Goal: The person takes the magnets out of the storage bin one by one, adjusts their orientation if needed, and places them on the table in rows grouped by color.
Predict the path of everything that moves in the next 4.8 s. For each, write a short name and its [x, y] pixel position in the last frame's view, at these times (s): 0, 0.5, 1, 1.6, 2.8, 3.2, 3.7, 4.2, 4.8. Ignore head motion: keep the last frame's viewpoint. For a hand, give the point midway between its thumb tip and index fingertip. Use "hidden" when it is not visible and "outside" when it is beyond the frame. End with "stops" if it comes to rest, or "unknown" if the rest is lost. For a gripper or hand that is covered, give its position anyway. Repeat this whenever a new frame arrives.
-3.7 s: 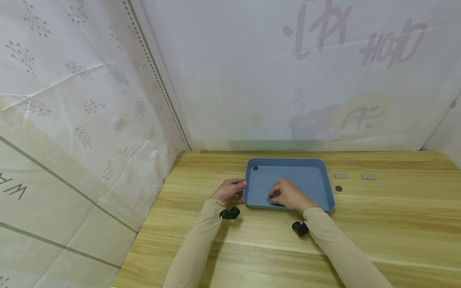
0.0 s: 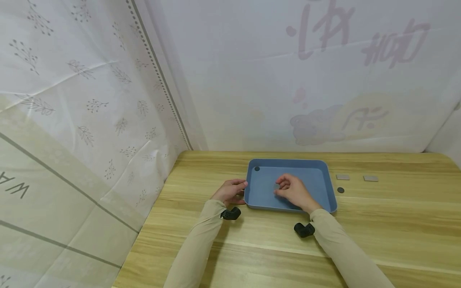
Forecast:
dark round magnet: [277, 186] [280, 185] [284, 184] [289, 182] [311, 180] [320, 181] [330, 181] [341, 181] [349, 184]
right hand: [270, 189] [273, 187] [277, 186] [282, 184] [305, 181] [313, 181] [323, 181] [334, 181] [343, 184]

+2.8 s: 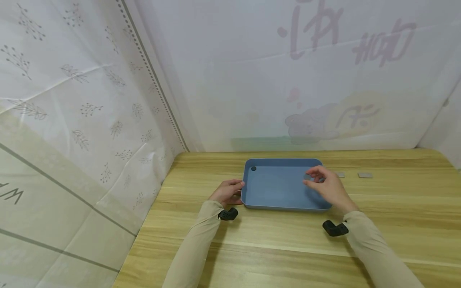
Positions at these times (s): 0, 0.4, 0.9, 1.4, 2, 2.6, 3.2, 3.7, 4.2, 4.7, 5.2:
dark round magnet: [307, 177] [316, 178] [325, 177] [336, 177] [343, 180] [348, 184] stops
right hand: [300, 179] [308, 178] [318, 178] [329, 178] [338, 180] [342, 185] [342, 188] stops

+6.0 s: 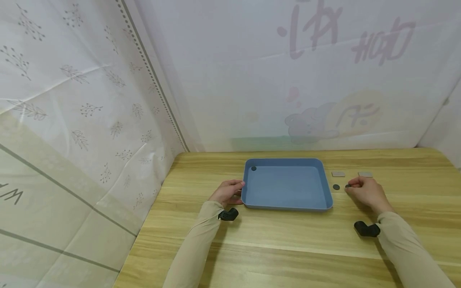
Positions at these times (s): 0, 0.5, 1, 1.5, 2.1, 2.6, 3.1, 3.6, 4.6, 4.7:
right hand: [343, 187] [344, 183] [335, 173] [310, 162] [276, 168] [260, 173] [252, 174] stops

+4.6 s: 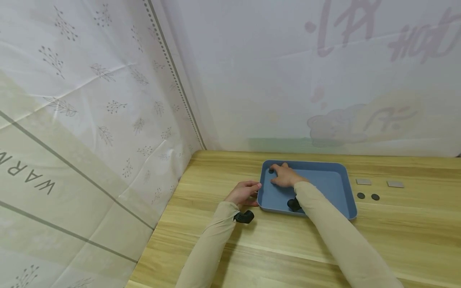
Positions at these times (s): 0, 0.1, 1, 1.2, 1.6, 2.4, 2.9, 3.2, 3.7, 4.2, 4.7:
dark round magnet: [271, 170] [272, 171] [274, 176] [274, 177] [274, 178] [274, 181] [275, 182] [275, 182] [276, 181] [278, 181] [279, 177]
right hand: [265, 175] [265, 175] [269, 179] [269, 180] [269, 180] [269, 182] [271, 185] [272, 186] [272, 184] [273, 181] [274, 177]

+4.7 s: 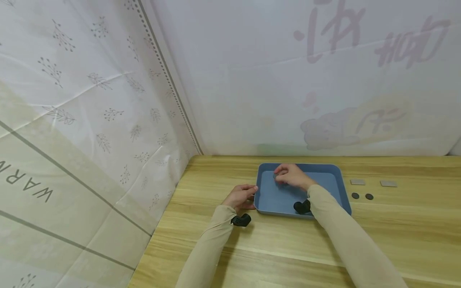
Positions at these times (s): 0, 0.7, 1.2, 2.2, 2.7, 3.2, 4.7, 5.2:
dark round magnet: [275, 177] [277, 175] [279, 174] [288, 173] [298, 171] [309, 170] [344, 168] [354, 168]
right hand: [270, 177] [272, 175] [274, 175] [281, 174] [290, 173] [302, 171] [336, 169] [347, 170]

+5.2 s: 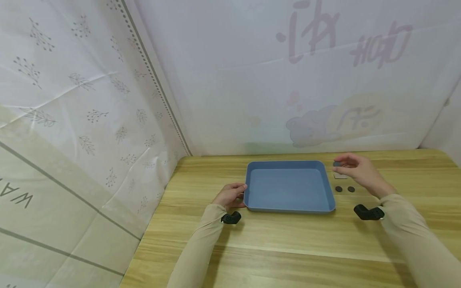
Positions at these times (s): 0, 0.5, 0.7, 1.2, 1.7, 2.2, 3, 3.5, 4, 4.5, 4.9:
dark round magnet: [337, 164] [347, 163] [352, 163] [359, 164] [365, 166] [369, 169] [370, 176] [371, 180] [372, 183] [371, 186] [371, 187]
right hand: [330, 165] [341, 164] [345, 164] [353, 165] [359, 166] [363, 169] [366, 176] [365, 181] [366, 184] [366, 188] [365, 188]

